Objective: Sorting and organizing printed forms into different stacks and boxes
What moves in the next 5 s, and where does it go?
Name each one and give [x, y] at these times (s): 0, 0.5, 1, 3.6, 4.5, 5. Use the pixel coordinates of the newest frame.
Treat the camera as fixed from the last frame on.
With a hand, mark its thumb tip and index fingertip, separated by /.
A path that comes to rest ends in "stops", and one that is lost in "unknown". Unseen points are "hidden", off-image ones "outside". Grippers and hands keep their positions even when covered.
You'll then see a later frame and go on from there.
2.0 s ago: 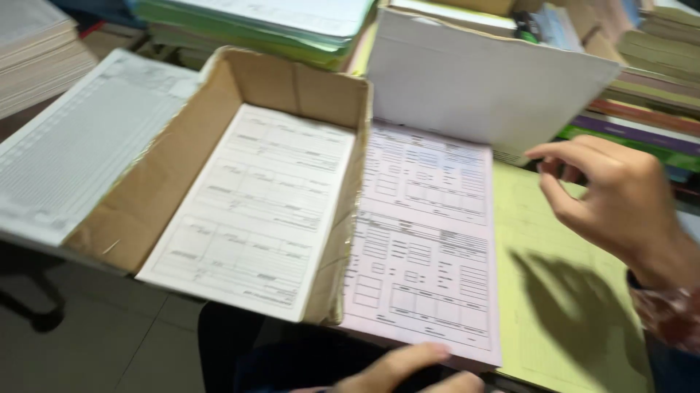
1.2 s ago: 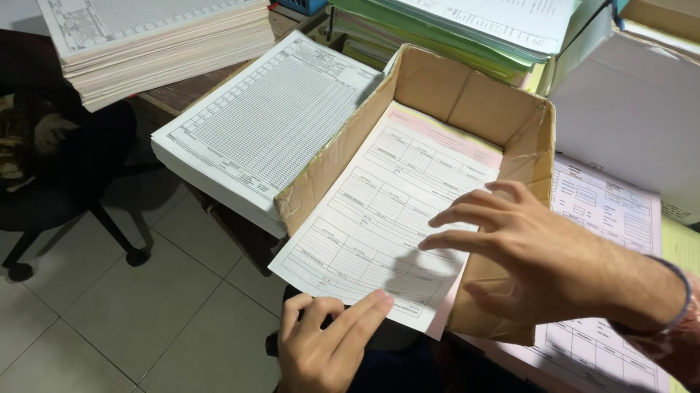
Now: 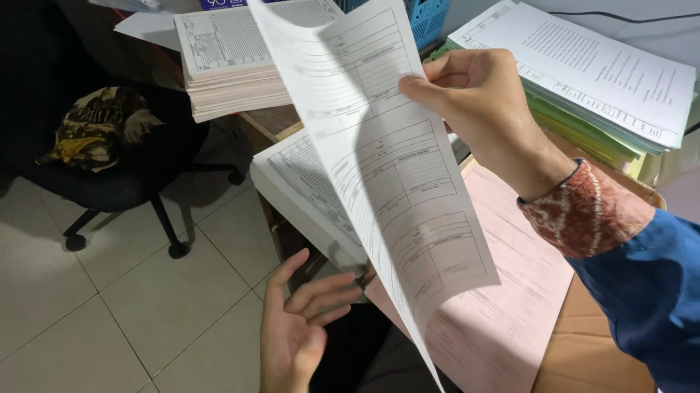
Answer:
white three-section form: [383, 175] [401, 161] [360, 114] [592, 184] stops
pink form with faint boxes: [503, 300] [503, 300] [503, 300] [506, 202] outside outside
left hand: [320, 322]/[307, 253] [397, 244]/[304, 205] [298, 157]/[275, 164] [444, 316]/[456, 319] [535, 370]/[545, 365] [628, 332]/outside
right hand: [400, 81]/[411, 93] [406, 63]/[414, 74] [445, 106]/[462, 67] [522, 162]/[513, 103] outside outside

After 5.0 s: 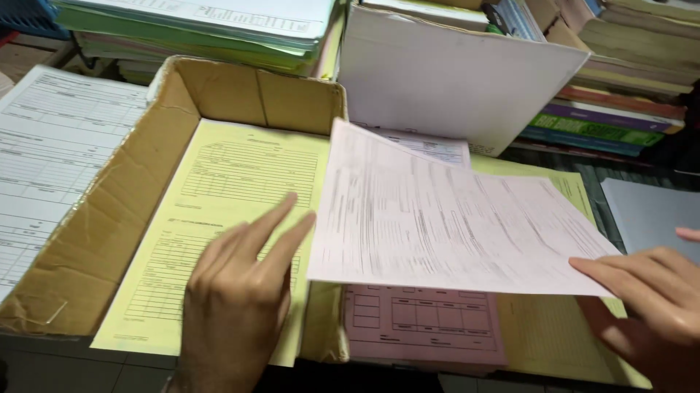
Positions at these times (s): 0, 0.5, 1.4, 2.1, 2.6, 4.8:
pink form with faint boxes: [437, 224] [530, 266] [464, 235] [447, 236] [454, 219] [399, 262]
left hand: [269, 255]/[309, 219] [487, 309]/[482, 323] [411, 356]/[413, 355] [416, 349]/[421, 337] [434, 366]/[421, 309] outside
right hand: [588, 287]/[577, 260] [549, 366]/[539, 349] [492, 328]/[488, 328] [520, 244]/[506, 204] [505, 134]/[486, 129] [429, 363]/[436, 347]

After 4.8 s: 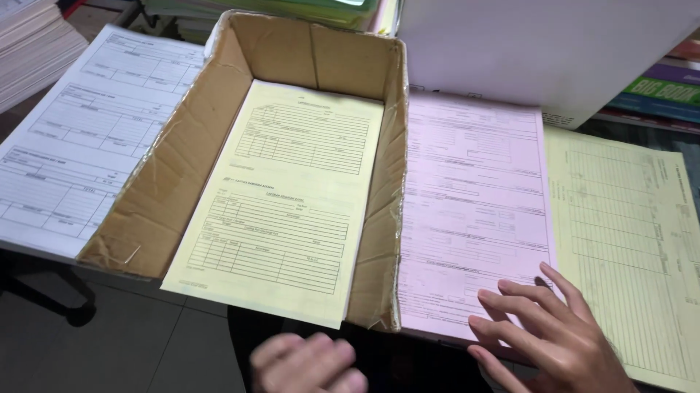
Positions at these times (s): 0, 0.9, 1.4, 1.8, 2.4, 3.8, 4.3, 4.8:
yellow form with two tables: [287, 191] [317, 256] [595, 257] outside [630, 256] [601, 238] stops
white four-panel form: hidden [259, 180] [259, 180] [259, 180] [259, 180] [259, 180] [297, 192] [301, 199]
left hand: [353, 386]/[359, 376] [290, 382]/[282, 365] outside/[540, 389] outside [645, 352]/[643, 319] outside [314, 327]/[296, 283] [246, 326]/[248, 323]
right hand: [471, 347]/[481, 331] [404, 331]/[440, 344] outside/[696, 379] outside outside outside unknown

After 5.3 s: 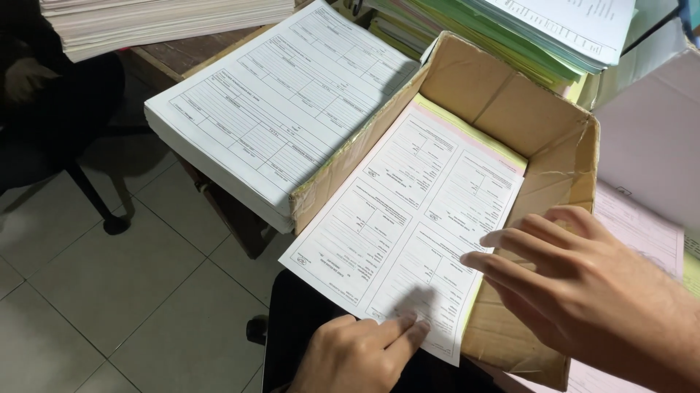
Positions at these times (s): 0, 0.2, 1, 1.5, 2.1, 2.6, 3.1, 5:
white four-panel form: [410, 224] [406, 219] [413, 193] [320, 59] [316, 117] [300, 112] [295, 105] [466, 85]
pink checklist form: hidden hidden [478, 208] [478, 208] [478, 208] [478, 208] [478, 208] [425, 231]
left hand: [419, 329]/[415, 327] [424, 323]/[419, 324] [295, 282]/[300, 230] [154, 123]/[86, 72] [153, 51]/[124, 22] [161, 93]/[146, 70] [170, 97]/[163, 78] [389, 281]/[406, 271]
right hand: [495, 299]/[464, 261] [461, 273]/[430, 234] [436, 120]/[461, 75] outside [379, 31]/[391, 35] [389, 54]/[388, 36] [404, 96]/[379, 28] [443, 96]/[417, 40]

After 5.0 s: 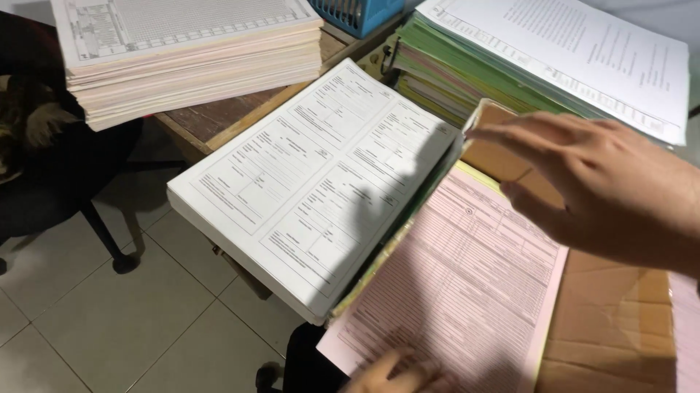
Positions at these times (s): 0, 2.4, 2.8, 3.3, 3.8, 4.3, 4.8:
pink checklist form: [454, 289] outside [631, 388] [631, 387] outside outside [667, 391]
right hand: [503, 194]/[472, 131] outside outside outside outside outside outside

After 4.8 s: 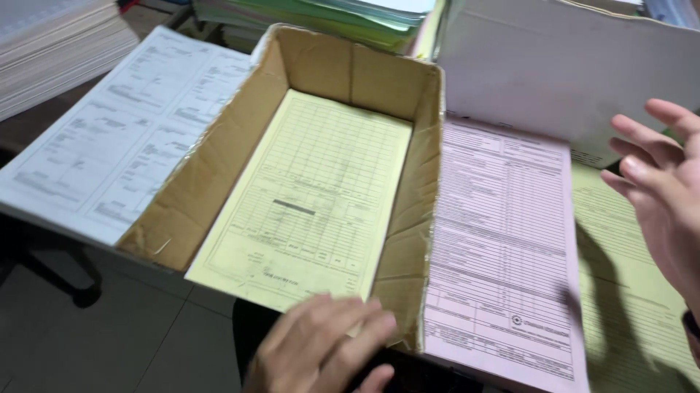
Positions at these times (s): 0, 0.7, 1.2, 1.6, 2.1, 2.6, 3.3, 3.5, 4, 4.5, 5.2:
yellow grid form with dark bar: [312, 196] [321, 257] [515, 264] [589, 289] outside outside [667, 305] [678, 310] [647, 299] [638, 292] [622, 293]
left hand: [394, 368]/[386, 322] outside unknown
right hand: [632, 166]/[648, 111] [394, 236]/[343, 209] outside unknown

